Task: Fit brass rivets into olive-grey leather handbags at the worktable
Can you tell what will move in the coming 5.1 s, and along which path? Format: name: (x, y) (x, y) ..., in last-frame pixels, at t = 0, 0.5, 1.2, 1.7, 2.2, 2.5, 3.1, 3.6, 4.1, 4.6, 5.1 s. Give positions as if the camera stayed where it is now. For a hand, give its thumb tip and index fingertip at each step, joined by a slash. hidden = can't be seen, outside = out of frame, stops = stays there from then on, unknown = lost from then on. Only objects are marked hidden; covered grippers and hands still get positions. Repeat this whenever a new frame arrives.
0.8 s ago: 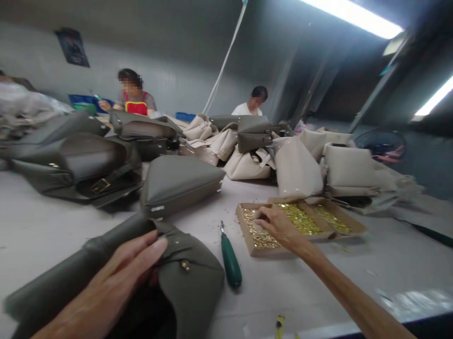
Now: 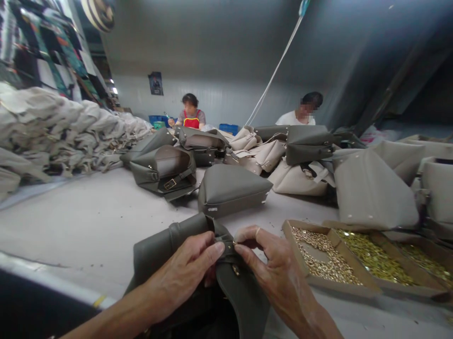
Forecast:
olive-grey leather handbag: (198, 278) (199, 293) (194, 295) (191, 300) (191, 295) (193, 293) (195, 295) (196, 298) (196, 294) (195, 300) (197, 299)
small brass rivet: (234, 244) (233, 251) (227, 241) (224, 241) hidden hidden hidden (226, 238) hidden hidden hidden
left hand: (228, 242)/(223, 260) (226, 246)/(224, 254) (223, 238)/(228, 247) (221, 239)/(225, 249) (220, 238)/(224, 247) (221, 235)/(224, 245) (223, 237)/(228, 244) (223, 236)/(225, 245) (224, 235)/(224, 246) (224, 240)/(227, 240) (226, 238)/(224, 248)
right hand: (238, 244)/(235, 249) (241, 253)/(235, 255) (232, 242)/(229, 246) (230, 242)/(233, 252) (224, 239)/(227, 245) (223, 235)/(225, 240) (227, 236)/(231, 246) (228, 234)/(227, 234) (227, 239)/(230, 244) (229, 237)/(230, 244) (227, 243)/(230, 247)

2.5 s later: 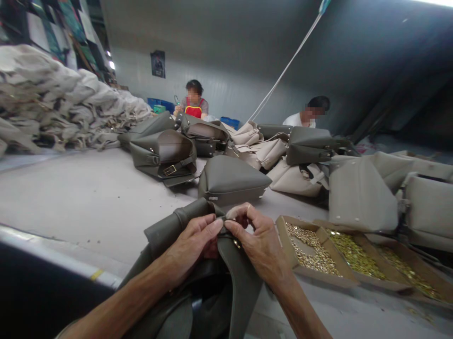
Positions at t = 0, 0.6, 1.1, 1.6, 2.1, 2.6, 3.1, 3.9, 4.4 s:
olive-grey leather handbag: (198, 271) (205, 277) (205, 283) (207, 277) (205, 288) (203, 292) (197, 281) (198, 276) (201, 288)
left hand: (229, 221)/(228, 231) (230, 222)/(232, 231) (230, 222)/(229, 231) (231, 221)/(228, 232) (231, 226)/(231, 227) (233, 224)/(228, 233) stops
right hand: (229, 221)/(231, 226) (233, 223)/(236, 232) (234, 220)/(233, 221) (233, 225)/(235, 230) (234, 223)/(234, 230) (233, 229)/(236, 233) (235, 226)/(237, 239) (236, 233)/(240, 236) (232, 229)/(238, 234)

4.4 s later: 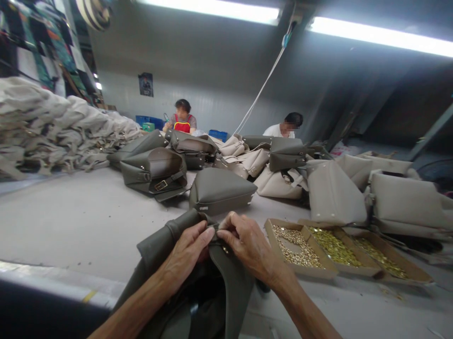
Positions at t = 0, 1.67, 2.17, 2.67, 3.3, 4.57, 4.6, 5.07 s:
olive-grey leather handbag: (190, 278) (290, 201) (240, 170) (214, 153) stops
olive-grey leather handbag: (220, 190) (220, 190) (220, 190) (218, 194) (235, 216) (235, 174) (237, 177) (234, 189)
right hand: (220, 234)/(224, 237) (298, 115)/(289, 122) unknown

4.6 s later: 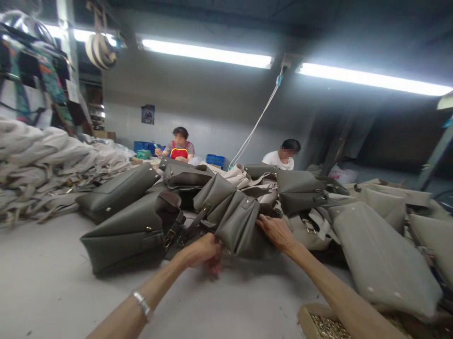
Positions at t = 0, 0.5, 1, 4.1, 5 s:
olive-grey leather handbag: (246, 229) (244, 249) (248, 238) (268, 338) (264, 335)
left hand: (229, 236)/(228, 240) (220, 225)/(206, 200) (233, 228)/(230, 219) unknown
right hand: (255, 216)/(260, 218) (271, 256)/(277, 236) (240, 240)/(256, 216) (276, 232)/(270, 234) unknown

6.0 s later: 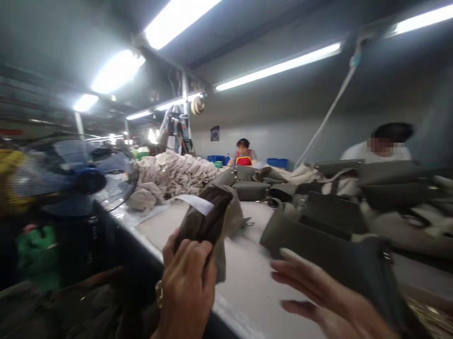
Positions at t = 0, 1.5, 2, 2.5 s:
olive-grey leather handbag: (329, 254) (329, 254) (329, 254) (337, 276)
olive fabric zippered lining pouch: (211, 224) (278, 290) (306, 247) (332, 207)
left hand: (212, 255)/(215, 254) (256, 281)/(250, 268) (291, 215)/(292, 209) (289, 225)/(290, 241)
right hand: (297, 298)/(278, 262) (337, 321)/(316, 272) unknown

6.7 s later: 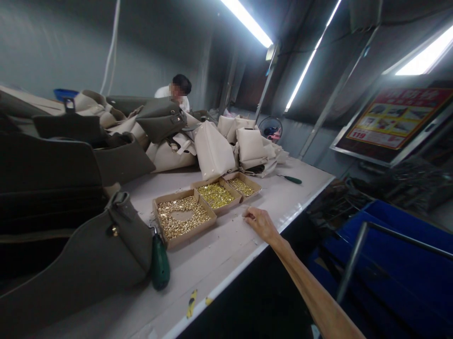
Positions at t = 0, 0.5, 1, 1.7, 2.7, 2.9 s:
olive fabric zippered lining pouch: (28, 259) outside outside outside outside outside
right hand: (248, 218)/(244, 219) (245, 217)/(244, 223) (209, 194)/(208, 193) unknown

